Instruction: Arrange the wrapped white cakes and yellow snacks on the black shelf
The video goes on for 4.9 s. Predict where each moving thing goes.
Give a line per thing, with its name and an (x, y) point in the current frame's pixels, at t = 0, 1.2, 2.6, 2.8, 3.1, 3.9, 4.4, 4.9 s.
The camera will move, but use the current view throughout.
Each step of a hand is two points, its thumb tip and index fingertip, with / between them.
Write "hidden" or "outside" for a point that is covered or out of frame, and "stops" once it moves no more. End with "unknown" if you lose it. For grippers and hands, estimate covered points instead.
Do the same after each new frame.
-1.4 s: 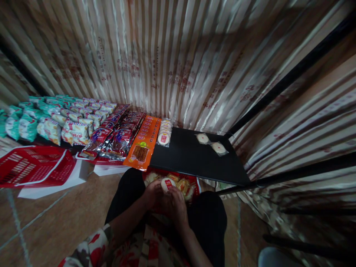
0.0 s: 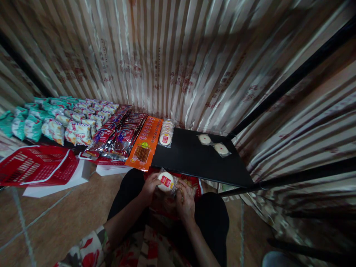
wrapped white cake with red label: (166, 182) (173, 181) (174, 162) (173, 160) (172, 157) (170, 150) (169, 150) (172, 154)
left hand: (161, 183)/(164, 175) (164, 171)/(168, 172) (162, 155)/(164, 155) (161, 153)/(164, 153) (161, 149)/(162, 149) (158, 145)/(161, 144) (158, 144)/(160, 144) (159, 147)/(162, 147)
right hand: (180, 191)/(175, 187) (175, 183)/(176, 181) (176, 163)/(176, 164) (176, 162)/(176, 163) (174, 157)/(174, 159) (171, 151)/(173, 155) (171, 151)/(172, 153) (174, 154)/(175, 157)

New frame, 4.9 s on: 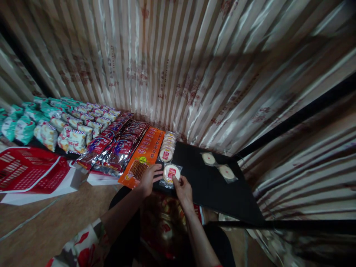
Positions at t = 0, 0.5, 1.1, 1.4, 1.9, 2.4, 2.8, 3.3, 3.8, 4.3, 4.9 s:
wrapped white cake with red label: (172, 174) (172, 175) (169, 167) (167, 164) (167, 163) (169, 168) (177, 172) (168, 174) (168, 172) (167, 166) (167, 160)
left hand: (158, 166)/(161, 166) (158, 167)/(161, 167) (157, 156)/(160, 159) (155, 153)/(160, 157) (159, 153)/(162, 156) (165, 161)/(168, 160) (164, 169)/(166, 165) (165, 174)/(165, 177) (164, 171)/(166, 167) (162, 163)/(163, 161) (163, 165)/(164, 156)
right hand: (174, 176)/(174, 178) (174, 177)/(174, 178) (172, 169)/(170, 172) (172, 166)/(169, 168) (171, 165)/(170, 164) (168, 171)/(171, 170) (173, 176)/(176, 175) (164, 179)/(162, 179) (173, 176)/(177, 170) (171, 170)/(171, 168) (171, 163)/(171, 162)

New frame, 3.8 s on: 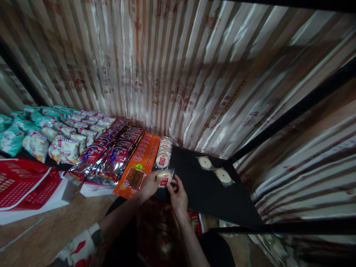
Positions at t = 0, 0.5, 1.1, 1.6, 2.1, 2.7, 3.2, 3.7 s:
wrapped white cake with red label: (164, 179) (163, 172) (163, 166) (162, 164) (162, 165) stops
left hand: (160, 178)/(162, 173) (158, 169)/(159, 167) (159, 172)/(160, 162) (160, 180)/(162, 167) (160, 180)/(163, 166) (170, 224)/(173, 205) unknown
right hand: (169, 183)/(174, 177) (167, 176)/(168, 174) (167, 169)/(167, 169) (166, 169)/(167, 168) (168, 169)/(169, 168) (174, 204)/(170, 199) (164, 235)/(162, 231) (162, 236)/(159, 230)

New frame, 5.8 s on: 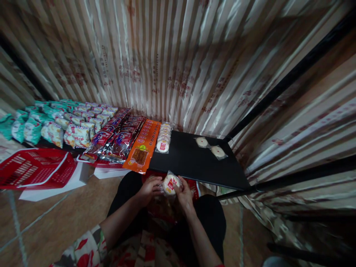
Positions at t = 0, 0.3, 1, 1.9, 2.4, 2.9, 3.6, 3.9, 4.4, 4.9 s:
wrapped white cake with red label: (171, 184) (169, 180) (166, 172) (168, 173) (168, 173) (164, 174) (164, 171) (166, 163) (164, 154) (163, 151)
left hand: (161, 180)/(162, 178) (160, 177)/(162, 175) (157, 168)/(159, 166) (156, 166)/(161, 167) (163, 173)/(163, 167) (161, 174)/(160, 166) (161, 168)/(162, 160) (162, 166)/(162, 157) (165, 172)/(166, 159) (163, 167)/(164, 156)

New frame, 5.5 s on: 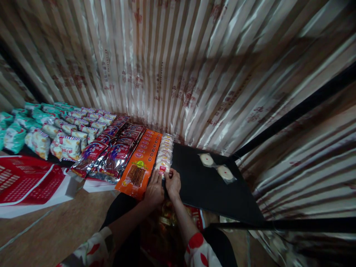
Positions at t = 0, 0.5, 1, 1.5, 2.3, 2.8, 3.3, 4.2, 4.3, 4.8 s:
left hand: (161, 189)/(161, 175) (160, 188)/(161, 174) (164, 198)/(169, 192) (161, 234)/(164, 227) unknown
right hand: (167, 172)/(169, 169) (166, 172)/(169, 168) (172, 180)/(174, 176) (172, 218)/(170, 213) (155, 209)/(152, 202) (155, 208)/(152, 205) (160, 211)/(161, 204) (167, 222)/(167, 217) (168, 224)/(168, 218) (170, 231)/(170, 222)

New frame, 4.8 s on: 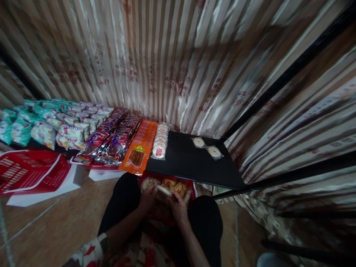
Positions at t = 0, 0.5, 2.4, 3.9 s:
wrapped white cake with red label: (164, 191) (166, 192) (162, 178) (159, 157)
right hand: (168, 197)/(168, 192) (171, 198)/(170, 194) (165, 178)/(166, 176) (163, 157)/(164, 157)

